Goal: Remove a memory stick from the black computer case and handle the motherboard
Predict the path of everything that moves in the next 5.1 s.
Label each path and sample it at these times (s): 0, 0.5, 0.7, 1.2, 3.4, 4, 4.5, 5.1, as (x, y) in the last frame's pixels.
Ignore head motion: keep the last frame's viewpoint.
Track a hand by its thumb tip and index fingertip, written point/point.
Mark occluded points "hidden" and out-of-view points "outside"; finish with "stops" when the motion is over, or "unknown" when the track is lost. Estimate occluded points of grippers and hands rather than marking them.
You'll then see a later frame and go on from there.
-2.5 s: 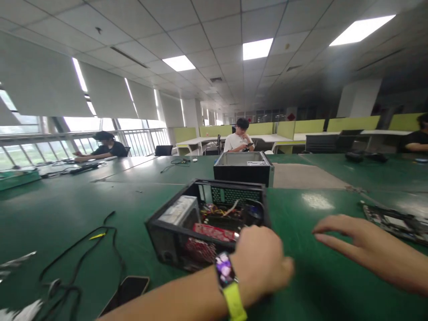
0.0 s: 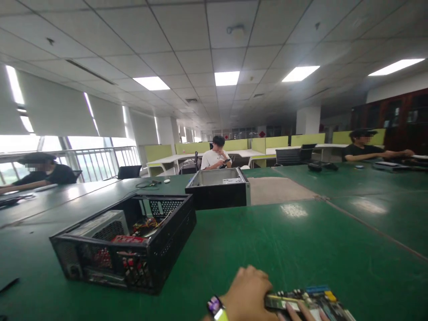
black open computer case: (127, 241) (139, 258) (236, 296) (129, 236) stops
loose motherboard: (311, 309) (353, 248) (341, 241) (341, 241) (341, 241) (318, 266) (306, 293) (305, 292)
left hand: (265, 301)/(263, 281) (204, 261)/(195, 269) outside (237, 287)/(241, 285) (259, 298)/(253, 295) (291, 305)/(288, 272) outside (265, 250)/(266, 250)

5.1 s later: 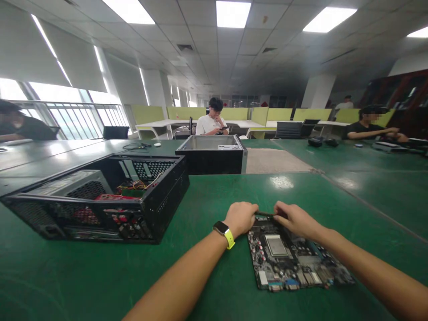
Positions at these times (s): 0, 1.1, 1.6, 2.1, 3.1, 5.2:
black open computer case: (104, 198) (104, 198) (104, 198) (113, 200) (113, 190) (113, 190)
loose motherboard: (294, 254) (292, 259) (333, 213) (361, 202) stops
green memory stick: (265, 216) (264, 220) hidden hidden hidden (327, 201)
left hand: (254, 215)/(256, 214) (253, 221)/(251, 221) (180, 199)/(177, 178) (160, 200)/(156, 203) (212, 229)/(221, 225) unknown
right hand: (276, 217)/(277, 217) (269, 227)/(268, 216) (301, 223)/(294, 209) (329, 203)/(326, 196) (247, 227)/(244, 221) (317, 204)/(317, 204)

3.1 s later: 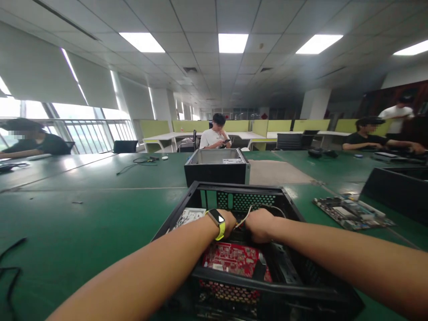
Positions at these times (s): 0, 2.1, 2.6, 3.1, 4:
loose motherboard: (352, 213) (352, 213) (361, 303) (341, 307) (313, 313)
green memory stick: hidden (330, 214) (323, 228) (301, 241) (285, 263)
right hand: (254, 238)/(251, 233) (320, 217)/(321, 217) (335, 229)/(327, 226) (315, 243)/(317, 244) outside/(269, 286)

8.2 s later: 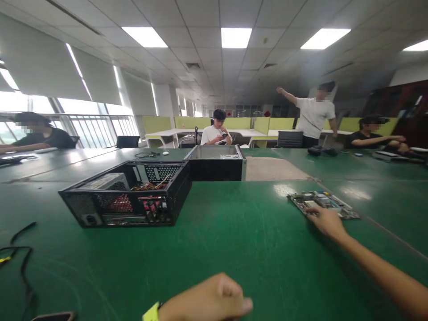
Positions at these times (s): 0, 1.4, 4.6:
loose motherboard: (323, 206) (295, 246) (311, 215)
left hand: (248, 307)/outside (180, 206)/(174, 183) (232, 288)/(231, 287)
right hand: (308, 215)/(306, 212) (258, 263)/(254, 238) (291, 229)/(294, 222)

